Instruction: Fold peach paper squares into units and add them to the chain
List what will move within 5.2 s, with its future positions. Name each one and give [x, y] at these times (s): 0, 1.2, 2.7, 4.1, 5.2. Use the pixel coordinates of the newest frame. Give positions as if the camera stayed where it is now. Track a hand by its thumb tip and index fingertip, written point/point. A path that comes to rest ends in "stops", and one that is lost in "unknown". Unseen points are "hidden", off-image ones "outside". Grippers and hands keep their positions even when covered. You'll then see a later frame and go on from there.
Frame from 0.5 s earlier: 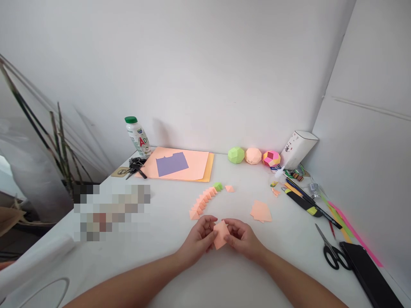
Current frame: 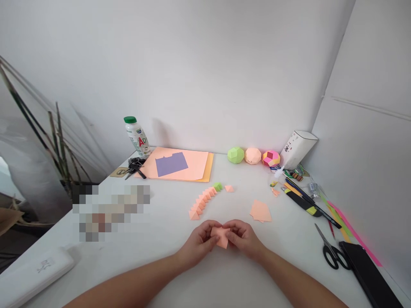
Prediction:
left hand: [220, 234]/[222, 230] [222, 235]/[222, 231] [222, 234]/[218, 235] [222, 236]/[225, 242] [219, 230]/[210, 253]
right hand: [226, 232]/[223, 229] [225, 234]/[223, 231] [222, 239]/[218, 236] [224, 238]/[225, 244] [226, 236]/[230, 243]

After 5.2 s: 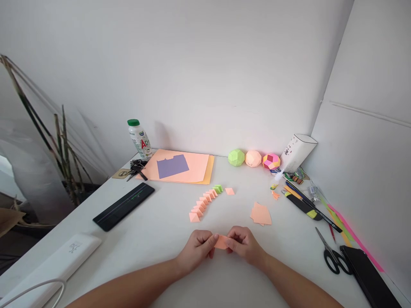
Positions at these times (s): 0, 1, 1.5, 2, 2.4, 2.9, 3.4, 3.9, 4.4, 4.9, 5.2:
left hand: [218, 233]/[210, 256] [220, 232]/[216, 248] [218, 227]/[213, 245] [218, 228]/[214, 244] [218, 228]/[212, 244] [221, 232]/[218, 245] [220, 230]/[217, 247] [221, 234]/[220, 248] [221, 235]/[225, 248] [221, 238]/[227, 247] [222, 243]/[227, 250]
right hand: [226, 239]/[230, 246] [228, 244]/[222, 246] [221, 251]/[221, 243] [225, 247]/[223, 243] [223, 247]/[223, 244] [227, 241]/[220, 245] [226, 244]/[219, 249] [225, 249]/[216, 251] [225, 239]/[223, 249] [223, 237]/[226, 244] [222, 238]/[223, 239]

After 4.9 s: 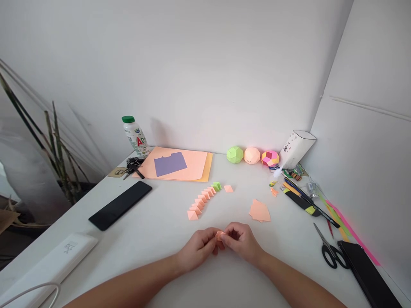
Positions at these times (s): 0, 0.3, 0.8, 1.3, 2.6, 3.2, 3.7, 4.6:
left hand: [220, 235]/[226, 245] [221, 241]/[226, 248] [221, 237]/[222, 245] [221, 238]/[218, 244] [220, 228]/[220, 239] [219, 226]/[219, 234] [220, 230]/[225, 232] [220, 238]/[224, 224]

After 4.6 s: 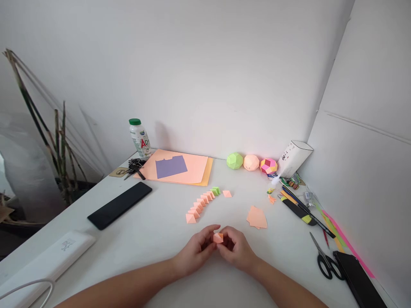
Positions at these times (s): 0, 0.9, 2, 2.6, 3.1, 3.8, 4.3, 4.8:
left hand: [217, 243]/[221, 229] [215, 247]/[223, 237] [216, 233]/[209, 246] [217, 235]/[213, 249] [218, 238]/[209, 251] [218, 240]/[215, 252] [216, 245]/[211, 254] [212, 246]/[209, 251]
right hand: [219, 245]/[221, 245] [226, 248]/[226, 246] [223, 251]/[228, 249] [222, 243]/[217, 249] [218, 242]/[223, 237] [222, 239]/[228, 249] stops

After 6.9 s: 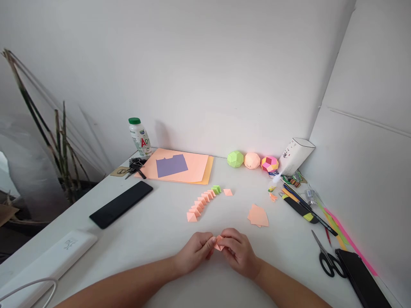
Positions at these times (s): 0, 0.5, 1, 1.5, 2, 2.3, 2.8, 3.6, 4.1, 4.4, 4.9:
peach paper square folded into a unit: [218, 243] [220, 236] [220, 237] [219, 238] [219, 240] [219, 239] [219, 239] [217, 232] [217, 231] [217, 231] [225, 221]
left hand: [218, 235]/[209, 256] [215, 229]/[216, 240] [217, 233]/[213, 241] [218, 233]/[213, 236] [216, 240]/[212, 242] [215, 241]/[211, 241] [217, 238]/[212, 240] [214, 230]/[212, 232] [215, 229]/[213, 232] [215, 229]/[214, 232] [214, 234]/[217, 223]
right hand: [225, 247]/[217, 247] [222, 239]/[224, 240] [221, 238]/[226, 243] [221, 239]/[225, 244] [221, 239]/[223, 247] [222, 238]/[224, 246] [222, 236]/[222, 245] [222, 233]/[221, 237] [222, 233]/[219, 236] [222, 234]/[219, 237] [230, 223]/[227, 228]

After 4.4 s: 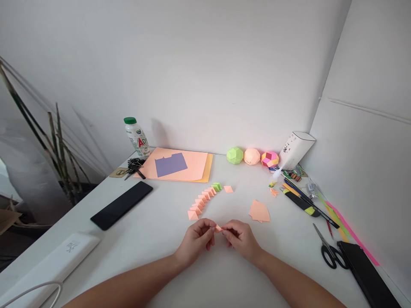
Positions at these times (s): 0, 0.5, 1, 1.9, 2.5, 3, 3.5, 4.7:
peach paper square folded into a unit: [219, 228] [226, 218] [228, 200] [228, 191] stops
left hand: [217, 226]/[216, 229] [216, 231]/[218, 220] [225, 293]/[237, 249] unknown
right hand: [224, 230]/[221, 234] [232, 220]/[229, 225] [233, 202]/[230, 206] [233, 194]/[233, 196] unknown

